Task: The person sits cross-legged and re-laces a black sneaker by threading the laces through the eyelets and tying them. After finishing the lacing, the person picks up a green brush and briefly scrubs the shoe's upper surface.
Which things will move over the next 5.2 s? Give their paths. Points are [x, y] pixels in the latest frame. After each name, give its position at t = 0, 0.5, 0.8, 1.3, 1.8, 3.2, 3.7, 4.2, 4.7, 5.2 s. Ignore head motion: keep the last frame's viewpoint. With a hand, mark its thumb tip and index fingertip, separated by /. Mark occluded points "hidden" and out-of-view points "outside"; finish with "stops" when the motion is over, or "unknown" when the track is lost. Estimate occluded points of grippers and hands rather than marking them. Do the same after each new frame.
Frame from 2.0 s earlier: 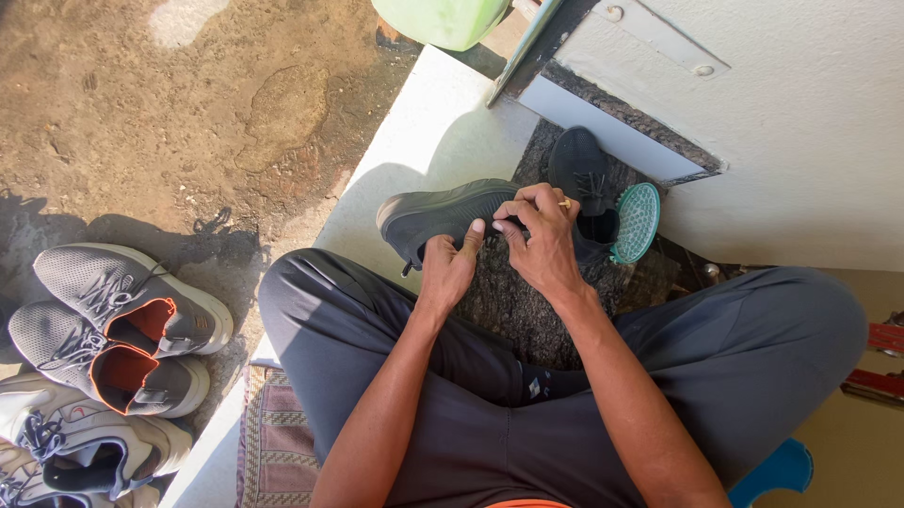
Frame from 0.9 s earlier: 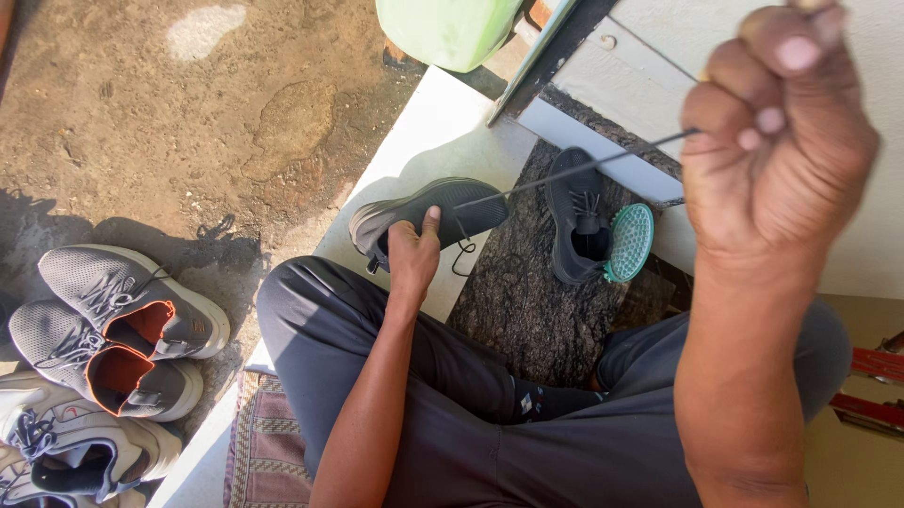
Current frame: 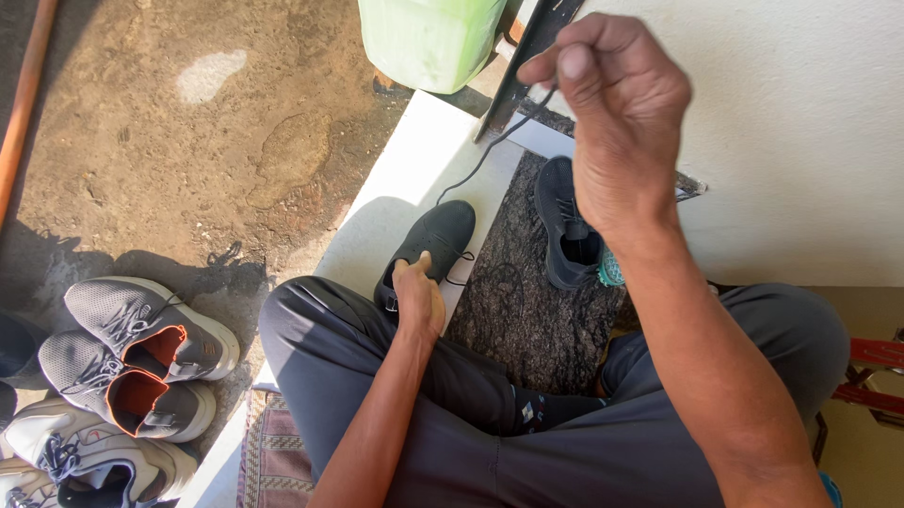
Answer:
black sneaker: [427, 251] [437, 257] [448, 263] [448, 263] [448, 263] [444, 247] [436, 242] [430, 222] [435, 221] [453, 226]
black shoelace: [477, 167] [490, 217] [418, 222] [461, 234] [545, 223] [515, 207] [474, 251] [496, 241] [528, 233] [493, 219]
left hand: [424, 257]/[416, 253] [477, 217]/[484, 229] [372, 142]/[382, 196] [397, 106]/[427, 159] [557, 150]/[541, 152] [428, 254]/[402, 246] [402, 232]/[432, 230] [402, 218]/[426, 209] [406, 217]/[429, 208] [434, 223]/[459, 234]
right hand: [565, 63]/[559, 56] [505, 171]/[497, 164] [454, 265]/[481, 245] [550, 196]/[556, 230] [546, 179]/[559, 169] [604, 121]/[648, 75] [462, 270]/[473, 273] [610, 260]/[581, 256] [743, 232]/[701, 238] [507, 239]/[501, 223]

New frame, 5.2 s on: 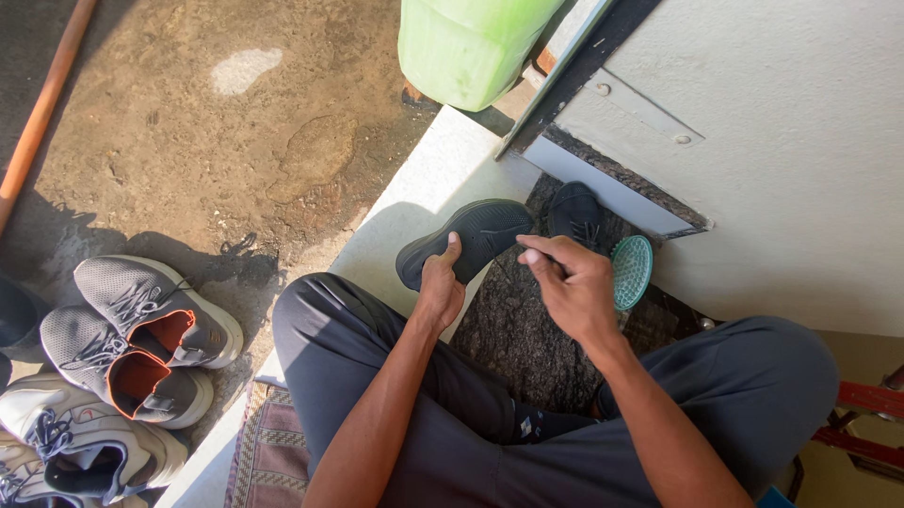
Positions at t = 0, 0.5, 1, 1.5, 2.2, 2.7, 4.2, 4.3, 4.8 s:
black sneaker: [468, 241] [474, 241] [476, 240] [473, 239] [480, 240] [487, 239] stops
black shoelace: [516, 237] [500, 245] [501, 248] [500, 251] stops
left hand: [450, 236]/[473, 249] [459, 240]/[468, 267] [463, 244]/[459, 282] [473, 246]/[464, 286] [473, 244]/[461, 270] [472, 251]/[476, 256] stops
right hand: [528, 258]/[523, 242] [496, 256]/[496, 246] [494, 256]/[500, 251] [491, 259]/[495, 256] stops

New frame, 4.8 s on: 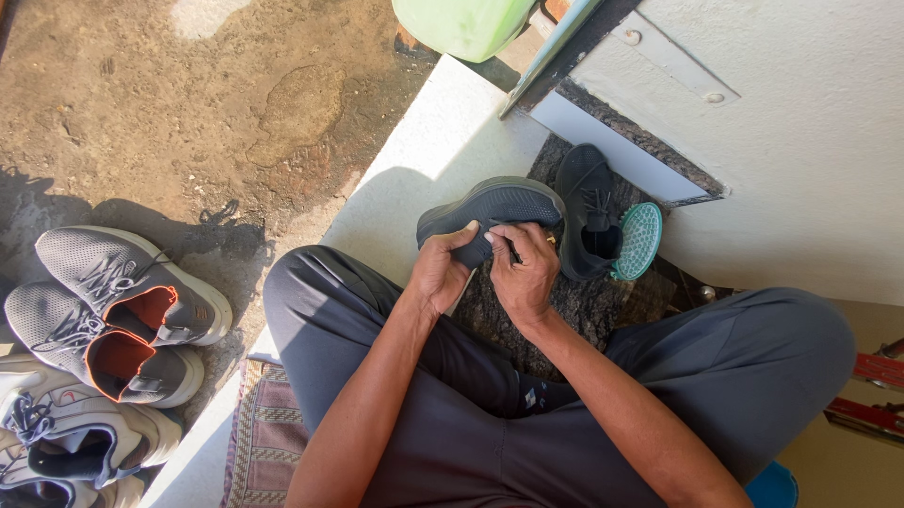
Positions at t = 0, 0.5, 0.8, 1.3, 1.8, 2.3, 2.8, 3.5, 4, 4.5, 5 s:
black sneaker: [489, 214] [470, 217] [481, 235] [485, 227] [464, 228] [459, 229] [456, 233] [470, 232] [453, 205] [446, 215] [445, 226]
black shoelace: [494, 226] [491, 222] [509, 212] [613, 150] [552, 241] [580, 226] [543, 254] [509, 210] [457, 196] [527, 181] [484, 150]
left hand: [468, 224]/[479, 224] [462, 211]/[457, 252] [469, 220]/[471, 258] [419, 200]/[431, 233] [444, 204]/[444, 216] [452, 219]/[445, 224] [455, 227]/[450, 232] [457, 225]/[446, 234] [434, 217]/[432, 218] [442, 219]/[435, 222] [452, 232]/[438, 222]
right hand: [487, 233]/[494, 229] [490, 226]/[494, 216] [522, 161]/[517, 166] outside [611, 229]/[596, 230] [652, 243]/[643, 234] [586, 361]/[579, 358] [572, 225]/[576, 208] [550, 246]/[569, 261] [720, 190]/[714, 185] [487, 223]/[485, 220]

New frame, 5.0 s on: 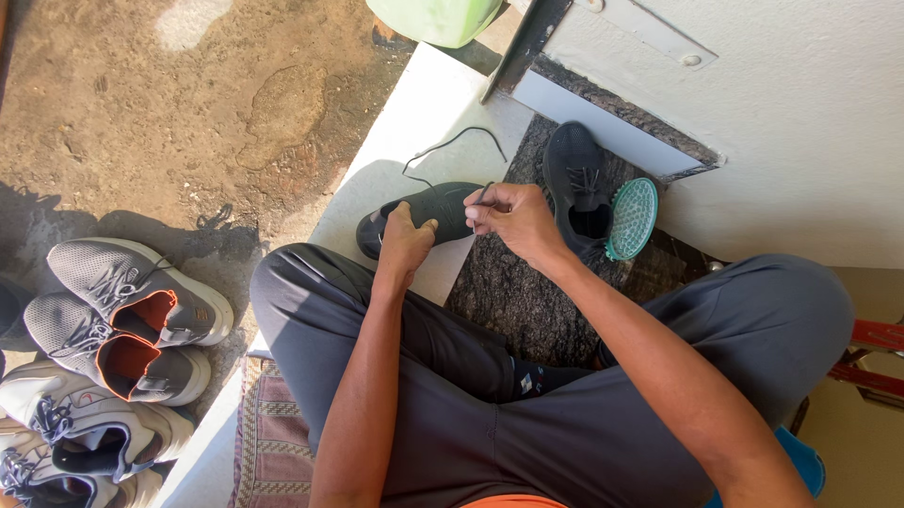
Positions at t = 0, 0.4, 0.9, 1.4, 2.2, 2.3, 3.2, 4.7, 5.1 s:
black sneaker: [431, 216] [431, 215] [433, 216] [430, 217] [435, 216] [434, 216] [437, 217] [454, 213] [453, 200]
black shoelace: [459, 135] [451, 141] [450, 143] [448, 142] [452, 139] [452, 140] [450, 139] [473, 194] [464, 192]
left hand: [437, 222]/[424, 212] [445, 229]/[426, 211] [445, 229]/[424, 208] [445, 233]/[429, 218] [450, 244]/[422, 208] [452, 245]/[422, 208] [451, 237]/[439, 211] [454, 219]/[456, 205] [446, 206]/[437, 202]
right hand: [467, 210]/[466, 207] [462, 217]/[463, 210] [456, 218]/[458, 214] [450, 224]/[452, 216] [454, 228]/[460, 225] [455, 227]/[462, 225] [464, 229]/[467, 228] [477, 214]/[490, 208] [466, 223]/[475, 224]

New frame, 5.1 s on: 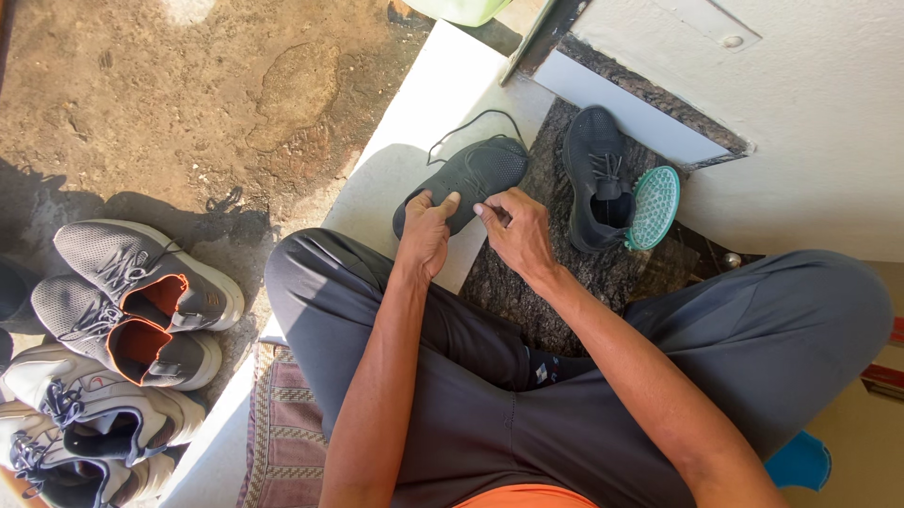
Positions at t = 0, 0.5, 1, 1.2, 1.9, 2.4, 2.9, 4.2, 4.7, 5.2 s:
black sneaker: [462, 185] [465, 183] [451, 172] [450, 169] [467, 177] [480, 184] [484, 190] [486, 196] [472, 209] [469, 211]
black shoelace: [475, 176] [477, 193] [480, 254] [496, 260] [549, 263] [499, 192] [493, 185] [486, 176] [472, 189] [470, 190]
left hand: [455, 191]/[444, 187] [427, 179]/[446, 178] [387, 163]/[429, 161] [384, 160]/[418, 175] [420, 173]/[449, 167] [446, 185]/[470, 193] [457, 191]/[471, 210] [474, 197]/[481, 214] [472, 203]/[466, 214] [471, 210]/[474, 222]
right hand: [476, 209]/[485, 210] [490, 236]/[500, 241] [525, 405]/[541, 403] [588, 479]/[615, 467] [734, 443]/[728, 454] [513, 207]/[517, 193] [492, 213]/[498, 209] [493, 216]/[499, 212] [481, 228]/[488, 225] [477, 231]/[485, 230]

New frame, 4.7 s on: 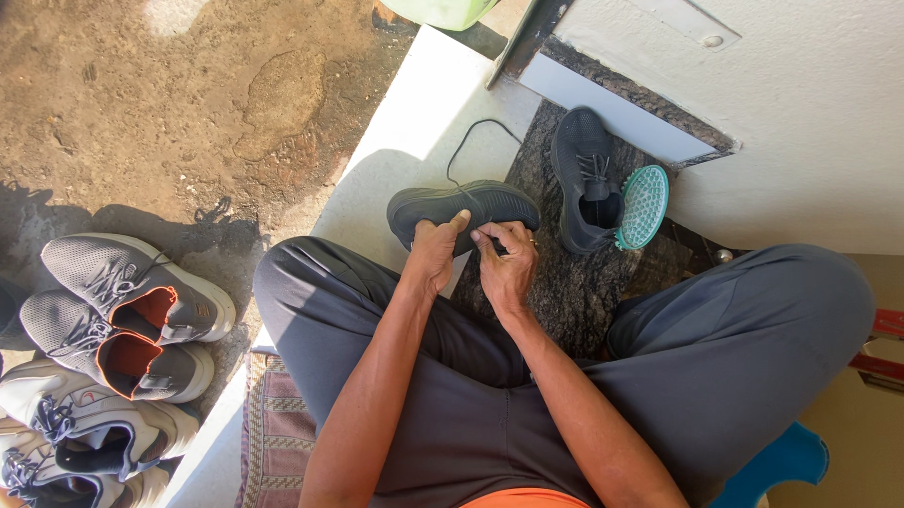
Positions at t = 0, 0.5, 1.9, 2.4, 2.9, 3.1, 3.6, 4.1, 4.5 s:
left hand: [465, 207]/[460, 218] [463, 214]/[467, 226] [457, 209]/[464, 218] [462, 213]/[462, 245] [475, 221]/[463, 242] [465, 215]/[455, 242] [471, 221]/[461, 249] stops
right hand: [473, 232]/[481, 229] [470, 235]/[478, 234] [475, 227]/[483, 223] [477, 227]/[483, 217] [484, 226]/[487, 214] [480, 233]/[487, 226] [486, 225]/[494, 224] [482, 226]/[481, 207] [481, 224]/[484, 211]

